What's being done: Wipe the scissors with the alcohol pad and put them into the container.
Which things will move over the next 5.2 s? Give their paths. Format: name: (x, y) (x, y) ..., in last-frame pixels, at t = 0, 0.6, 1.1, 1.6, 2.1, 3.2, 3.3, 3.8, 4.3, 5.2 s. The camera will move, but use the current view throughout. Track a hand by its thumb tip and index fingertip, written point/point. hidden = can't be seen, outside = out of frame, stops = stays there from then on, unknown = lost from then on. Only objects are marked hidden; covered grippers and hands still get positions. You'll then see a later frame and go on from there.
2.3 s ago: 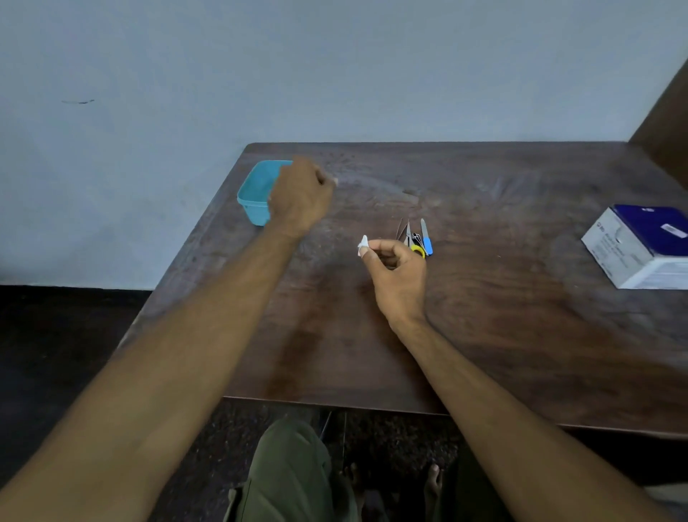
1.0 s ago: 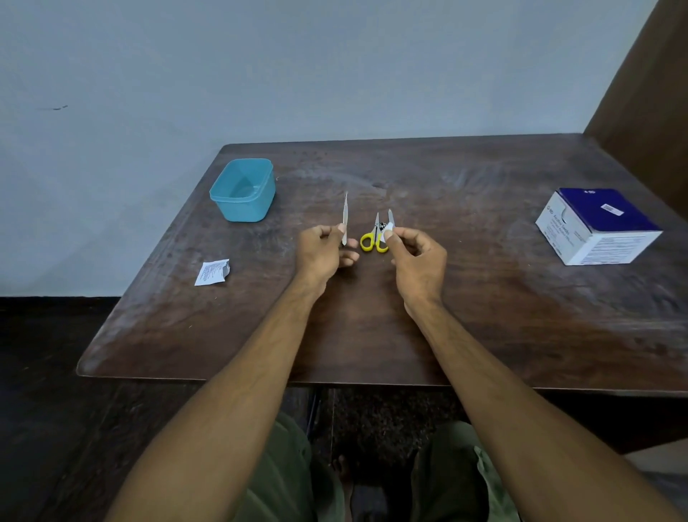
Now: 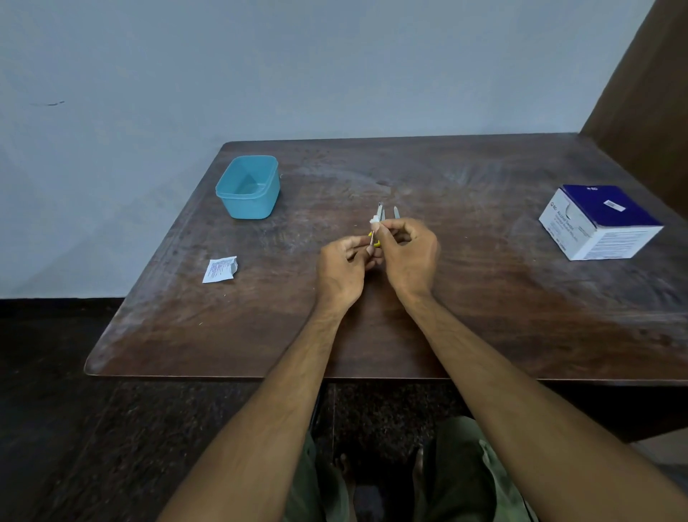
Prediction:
right hand: (377, 222)/(378, 227) (372, 223)/(372, 228) (368, 208)/(369, 219) (365, 218)/(366, 228) (368, 223)/(369, 233) (381, 214)/(379, 223) (384, 214)/(381, 224) (375, 225)/(373, 231) (375, 208)/(374, 219) (379, 227)/(373, 234)

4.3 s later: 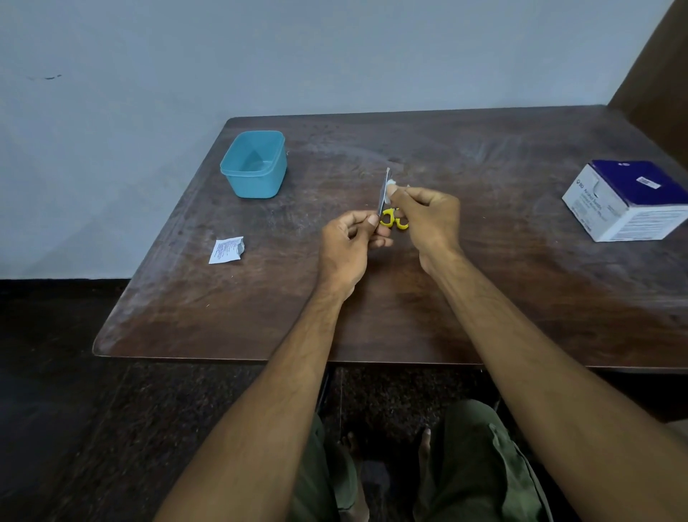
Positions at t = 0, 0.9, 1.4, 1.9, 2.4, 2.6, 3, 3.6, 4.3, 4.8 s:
metal tweezers: (383, 197) (390, 199) (393, 201) (398, 200) (395, 215) (388, 206) (391, 214) (386, 218) (381, 205) (378, 208)
white alcohol pad: (390, 188) (387, 206) (392, 201) (402, 192) (401, 205) (403, 218) (396, 230) (393, 246) (388, 230) (381, 242)
left hand: (373, 219)/(383, 215) (377, 222)/(389, 224) (379, 223)/(389, 227) (376, 211)/(385, 214) (394, 187)/(397, 190) (380, 180)/(381, 183) (384, 189)/(384, 189) (382, 192)/(382, 191) (374, 188)/(386, 187) (373, 199)/(382, 197)
right hand: (389, 185)/(388, 197) (393, 205)/(386, 214) (398, 198)/(392, 207) (407, 188)/(402, 207) (403, 205)/(396, 215) (409, 215)/(405, 224) (399, 228)/(396, 229) (391, 239)/(389, 248) (387, 226)/(384, 234) (382, 238)/(380, 246)

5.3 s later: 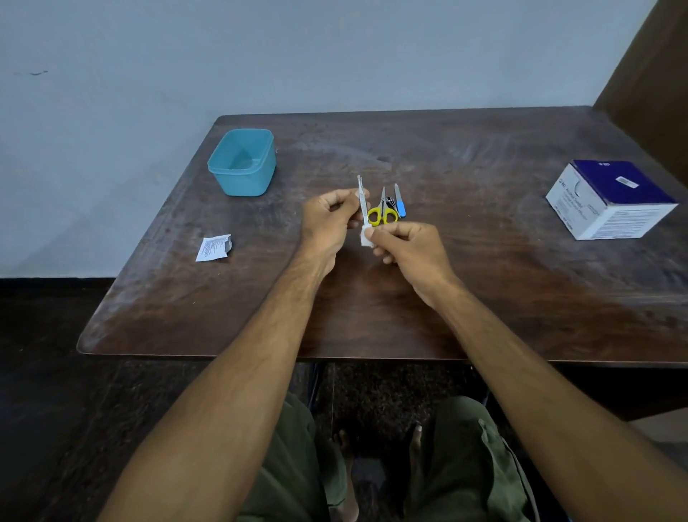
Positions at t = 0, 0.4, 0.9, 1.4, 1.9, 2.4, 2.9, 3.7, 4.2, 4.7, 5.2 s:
metal tweezers: (363, 207) (367, 207) (370, 210) (370, 213) (367, 226) (374, 208) (373, 196) (372, 199) (374, 199) (365, 196) (274, 153)
white alcohol pad: (367, 236) (368, 231) (373, 236) (375, 198) (367, 199) (378, 185) (387, 193) (375, 192) (378, 191) (384, 203) (377, 211)
left hand: (358, 199)/(368, 197) (363, 199)/(373, 198) (368, 209)/(375, 205) (368, 219)/(372, 211) (368, 220)/(375, 216) (372, 221)/(380, 224) (367, 221)/(375, 221) (371, 224)/(376, 227) (367, 224)/(375, 227) (365, 223)/(371, 222) (281, 159)/(273, 183)
right hand: (367, 231)/(366, 238) (368, 227)/(368, 235) (375, 229)/(373, 236) (379, 195)/(373, 201) (370, 195)/(366, 204) (381, 185)/(375, 195) (387, 189)/(382, 202) (381, 195)/(373, 200) (382, 192)/(377, 199) (386, 200)/(382, 205) (379, 209)/(374, 213)

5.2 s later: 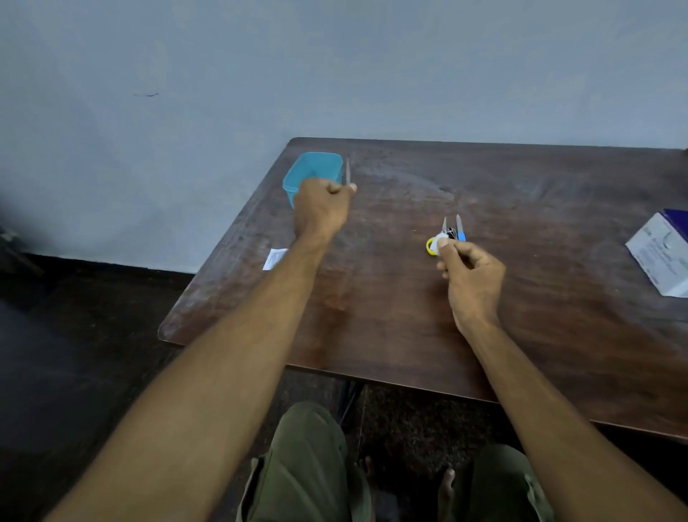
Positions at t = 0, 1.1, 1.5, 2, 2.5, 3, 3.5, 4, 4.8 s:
white alcohol pad: (441, 242) (428, 244) (423, 244) (412, 245) (410, 245) (407, 245) (400, 209) (437, 220) (481, 238)
left hand: (353, 184)/(343, 206) (318, 181)/(303, 162) (320, 183)/(302, 164) (324, 182)/(304, 166) (323, 181)/(303, 166) (325, 181)/(303, 165) (320, 182)/(300, 165) (333, 148)/(328, 158) (439, 236)/(426, 245)
right hand: (443, 240)/(437, 243) (431, 240)/(429, 242) (427, 239)/(423, 241) (413, 238)/(410, 246) (411, 238)/(407, 247) (408, 238)/(404, 246) (402, 203)/(397, 210) (440, 215)/(432, 224) (485, 235)/(478, 238)

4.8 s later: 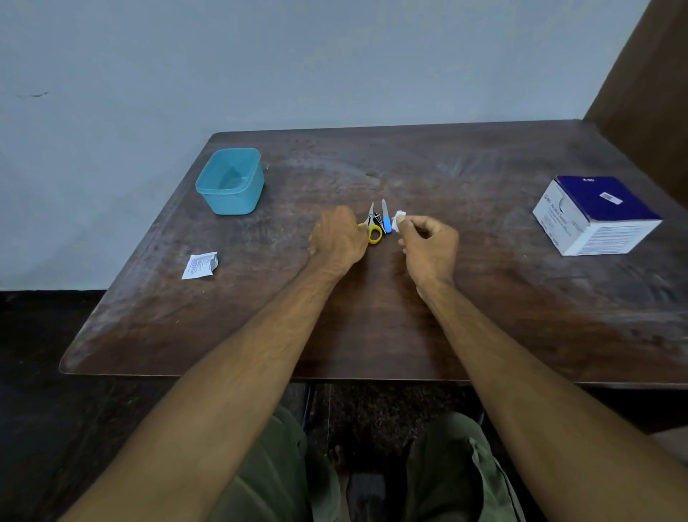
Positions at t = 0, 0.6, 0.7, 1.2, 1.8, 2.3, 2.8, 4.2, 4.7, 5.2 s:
white alcohol pad: (399, 221) (394, 221) (386, 222) (359, 210) (347, 211) (349, 212) (350, 217) (350, 218) (363, 223) (349, 219)
yellow-handled scissors: (370, 225) (350, 221) (350, 224) (351, 230) (349, 230) (351, 231) (348, 229) (349, 227) (342, 223) (345, 224)
left hand: (363, 223)/(352, 233) (345, 230)/(336, 230) (342, 234)/(334, 232) (343, 241)/(342, 238) (341, 241)/(340, 240) (343, 242)/(342, 240) (339, 240)/(339, 238) (339, 237)/(339, 234) stops
right hand: (403, 217)/(397, 221) (395, 220)/(390, 222) (388, 217)/(383, 222) (360, 206)/(355, 216) (347, 207)/(345, 218) (349, 211)/(347, 220) (352, 219)/(347, 223) (349, 221)/(349, 224) (363, 221)/(363, 226) (349, 221)/(349, 228)

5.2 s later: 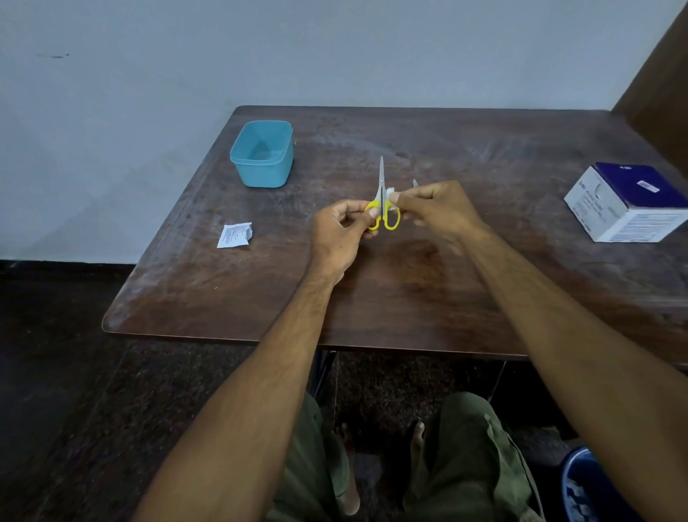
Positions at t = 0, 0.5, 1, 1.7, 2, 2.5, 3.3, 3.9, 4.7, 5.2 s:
white alcohol pad: (390, 195) (395, 192) (377, 195) (379, 195) (378, 194) (384, 178) (384, 185) (379, 203) (387, 207) (387, 208)
yellow-handled scissors: (383, 200) (383, 201) (383, 203) (386, 205) (386, 206) (386, 209) (384, 208) (382, 210) (392, 213) (389, 214)
left hand: (373, 211)/(373, 209) (373, 212)/(373, 208) (375, 213)/(375, 211) (375, 216)/(375, 214) (376, 216)/(376, 215) (378, 215)/(376, 216) (378, 214)/(376, 214) (377, 216)/(371, 220) stops
right hand: (390, 196)/(389, 203) (397, 190)/(395, 194) (388, 191)/(389, 200) (388, 201)/(398, 209) (392, 206)/(394, 206) (398, 175)/(389, 174) (394, 179)/(388, 179) (394, 192)/(388, 193) (391, 197)/(394, 194) (391, 199)/(394, 202)

